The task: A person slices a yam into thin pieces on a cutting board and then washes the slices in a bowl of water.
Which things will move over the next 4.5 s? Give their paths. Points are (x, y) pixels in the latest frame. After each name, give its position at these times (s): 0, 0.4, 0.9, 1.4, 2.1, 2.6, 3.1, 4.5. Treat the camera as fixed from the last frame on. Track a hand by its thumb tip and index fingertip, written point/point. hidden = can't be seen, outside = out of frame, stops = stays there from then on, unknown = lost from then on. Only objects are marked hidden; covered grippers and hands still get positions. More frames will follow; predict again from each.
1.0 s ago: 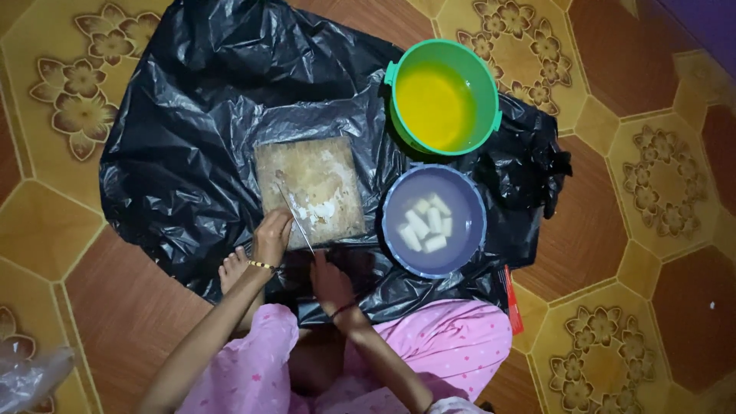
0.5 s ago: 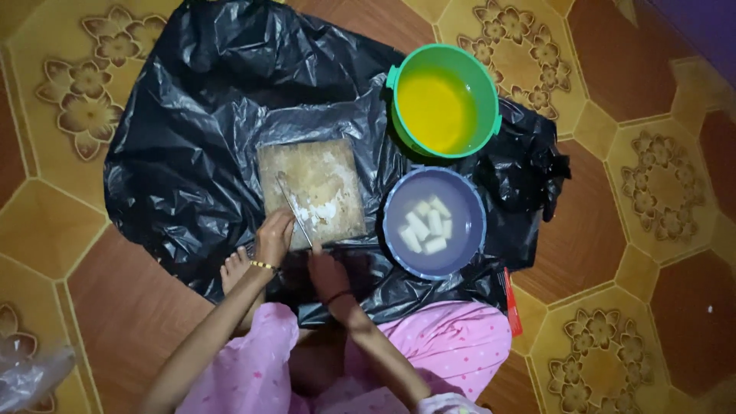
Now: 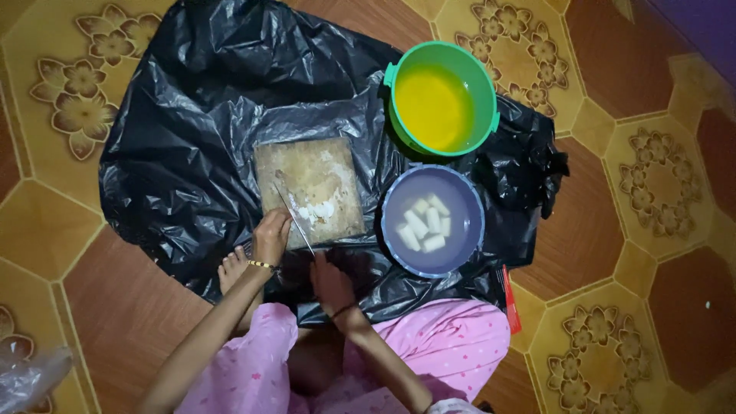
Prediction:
right hand: (314, 267)/(317, 262) (310, 264)/(315, 253) (310, 256)/(316, 247) (312, 266)/(319, 257) (304, 258)/(309, 249) (308, 256)/(315, 256) (304, 251)/(310, 250) (305, 254)/(308, 245)

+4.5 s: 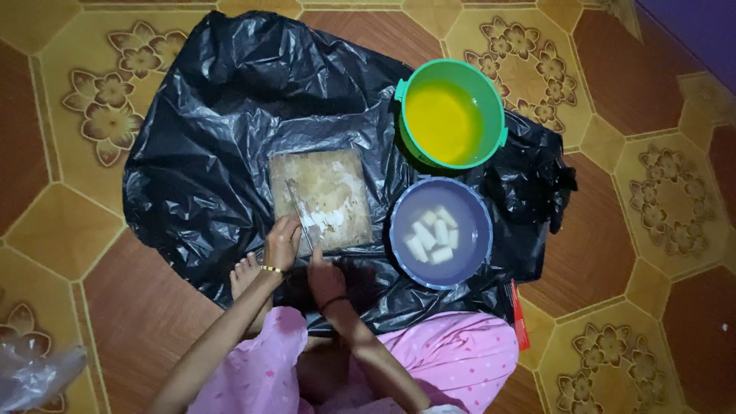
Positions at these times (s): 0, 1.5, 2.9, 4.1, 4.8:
kitchen knife: (305, 227) (303, 232) (340, 220) (349, 247) (353, 250)
left hand: (300, 226)/(303, 227) (296, 227)/(298, 229) (315, 240)/(312, 211) (327, 232)/(323, 217) (313, 218)/(305, 210)
right hand: (314, 262)/(316, 253) (313, 268)/(319, 264) (346, 253)/(352, 243) (356, 285)/(357, 275) (357, 288)/(360, 276)

